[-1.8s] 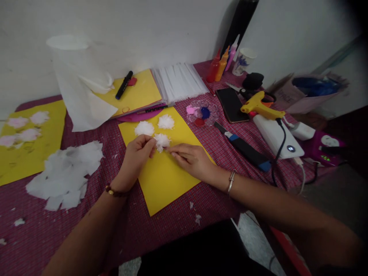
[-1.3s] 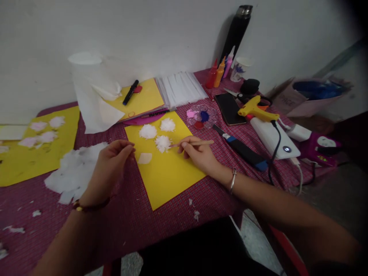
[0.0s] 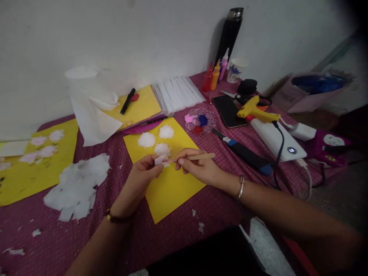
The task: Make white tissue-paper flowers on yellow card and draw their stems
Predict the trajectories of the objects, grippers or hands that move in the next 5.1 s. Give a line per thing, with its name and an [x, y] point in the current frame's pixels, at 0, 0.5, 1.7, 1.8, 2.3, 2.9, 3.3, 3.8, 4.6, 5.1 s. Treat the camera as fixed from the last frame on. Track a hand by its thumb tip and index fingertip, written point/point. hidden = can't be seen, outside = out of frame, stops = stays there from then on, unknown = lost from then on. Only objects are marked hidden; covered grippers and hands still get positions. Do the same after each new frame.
wooden-handled brush tool: [194, 158] [193, 155] [193, 152] [192, 152] [196, 149] [195, 139] [199, 137] [190, 142] [183, 149] [192, 142]
small white tissue square: [162, 161] [161, 163] [164, 162] [166, 162] [169, 162] [174, 147] [180, 148] [168, 152] [163, 151] hidden
left hand: [166, 167]/[164, 163] [158, 160]/[161, 162] [163, 165]/[160, 163] [164, 165]/[162, 163] [167, 161]/[164, 162] [177, 152]/[176, 142] [169, 156]/[168, 157] [161, 151]/[160, 153] [159, 149]/[159, 149] [151, 147]/[152, 146]
right hand: [178, 161]/[174, 164] [178, 161]/[176, 160] [180, 154]/[173, 159] [181, 152]/[173, 159] [182, 154]/[177, 153] [198, 126]/[193, 137] [200, 126]/[197, 134] [184, 141]/[183, 145] [180, 148]/[174, 151] [191, 136]/[186, 142]

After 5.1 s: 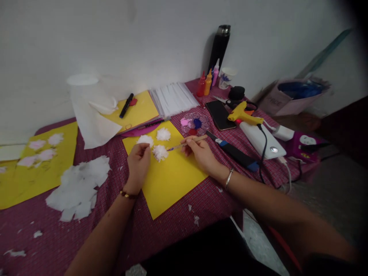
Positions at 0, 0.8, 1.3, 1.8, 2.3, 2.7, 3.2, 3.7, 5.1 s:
wooden-handled brush tool: [187, 143] [189, 139] [189, 139] [188, 140] [200, 147] [201, 155] [181, 147] [179, 149] [185, 151]
left hand: [150, 149]/[151, 148] [157, 151]/[158, 141] [163, 158]/[162, 140] [166, 155]/[169, 152] [155, 150]/[163, 144] [139, 145]/[149, 139] [131, 176]/[129, 170] [147, 171]/[149, 171] [131, 165]/[125, 157]
right hand: [186, 139]/[182, 144] [189, 134]/[186, 140] [188, 136]/[185, 142] [188, 135]/[186, 140] [204, 142]/[201, 145] [203, 148]/[200, 152] [180, 143]/[179, 148] [177, 147]/[177, 153] [181, 149]/[183, 155]

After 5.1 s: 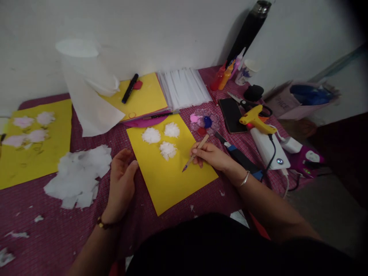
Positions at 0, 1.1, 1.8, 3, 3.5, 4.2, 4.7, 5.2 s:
wooden-handled brush tool: [195, 153] [196, 149] [187, 151] [205, 171] [173, 153] [128, 160] stops
left hand: [137, 161]/[129, 151] [140, 168]/[133, 181] [143, 170]/[136, 181] [142, 170]/[135, 181] [141, 172]/[140, 180] [141, 180]/[143, 184] [145, 181]/[143, 190] [191, 197]/[195, 182]
right hand: [191, 151]/[192, 156] [192, 149]/[190, 151] [183, 151]/[178, 152] [198, 177]/[202, 182] [180, 166]/[175, 166] [132, 145]/[121, 142] [229, 124]/[219, 120] [217, 182]/[213, 165]

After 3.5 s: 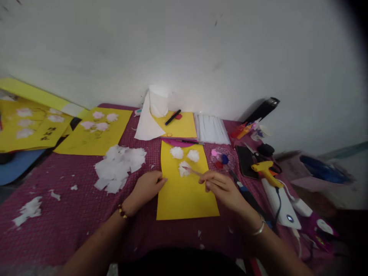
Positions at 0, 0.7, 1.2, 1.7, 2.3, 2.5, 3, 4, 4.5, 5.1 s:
wooden-handled brush tool: [195, 173] [156, 165] stops
black brush pen with gold lettering: [188, 142] [188, 142] [188, 142] [188, 142] [188, 142] [188, 140] [202, 158] [198, 188] [243, 169] [207, 165]
small gray pen cap: [200, 143] hidden hidden hidden hidden hidden [196, 141] [183, 194] hidden hidden
left hand: [165, 179]/[160, 187] [163, 187]/[160, 191] [166, 189]/[159, 198] [200, 221]/[207, 207] [188, 198]/[180, 201] [186, 198]/[179, 201] [186, 199]/[180, 201] [185, 194]/[181, 198] [189, 188]/[183, 196] [193, 204]/[186, 201]
right hand: [205, 183]/[201, 182] [170, 155]/[162, 150] [248, 165]/[240, 159] [228, 215]/[226, 197] [211, 159]/[206, 158] [196, 146]/[195, 148] [206, 159]/[204, 160] [198, 186]/[196, 192] [248, 166]/[247, 178] [207, 165]/[204, 163]

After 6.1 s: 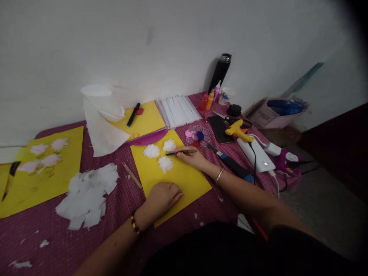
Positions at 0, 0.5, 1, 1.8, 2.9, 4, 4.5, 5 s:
black brush pen with gold lettering: [181, 153] [186, 151] [183, 169] [187, 172] [185, 164] [178, 169] [178, 166] [163, 147]
left hand: [182, 194]/[175, 194] [182, 194]/[175, 195] [184, 197]/[177, 197] [160, 173]/[154, 178] [159, 173]/[155, 177] [161, 173]/[157, 177] [154, 171]/[150, 176] [162, 176]/[159, 179]
right hand: [177, 154]/[174, 153] [187, 150]/[185, 151] [181, 169]/[178, 170] [184, 173]/[182, 176] [185, 160]/[183, 166] [177, 168]/[180, 171] [178, 164]/[180, 165] [165, 143]/[167, 145]

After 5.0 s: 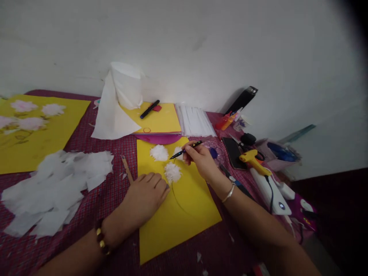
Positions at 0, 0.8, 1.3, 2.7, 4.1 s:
black brush pen with gold lettering: [186, 150] [180, 151] [183, 151] [179, 154] [199, 147]
small gray pen cap: hidden hidden hidden [176, 190] [177, 215]
left hand: [165, 186]/[160, 189] [166, 186]/[165, 190] [167, 185]/[165, 189] [170, 191]/[170, 189] [175, 216]/[170, 216]
right hand: [185, 146]/[184, 150] [177, 150]/[179, 153] [181, 150]/[180, 153] [176, 154]/[176, 158] [197, 146]/[196, 147]

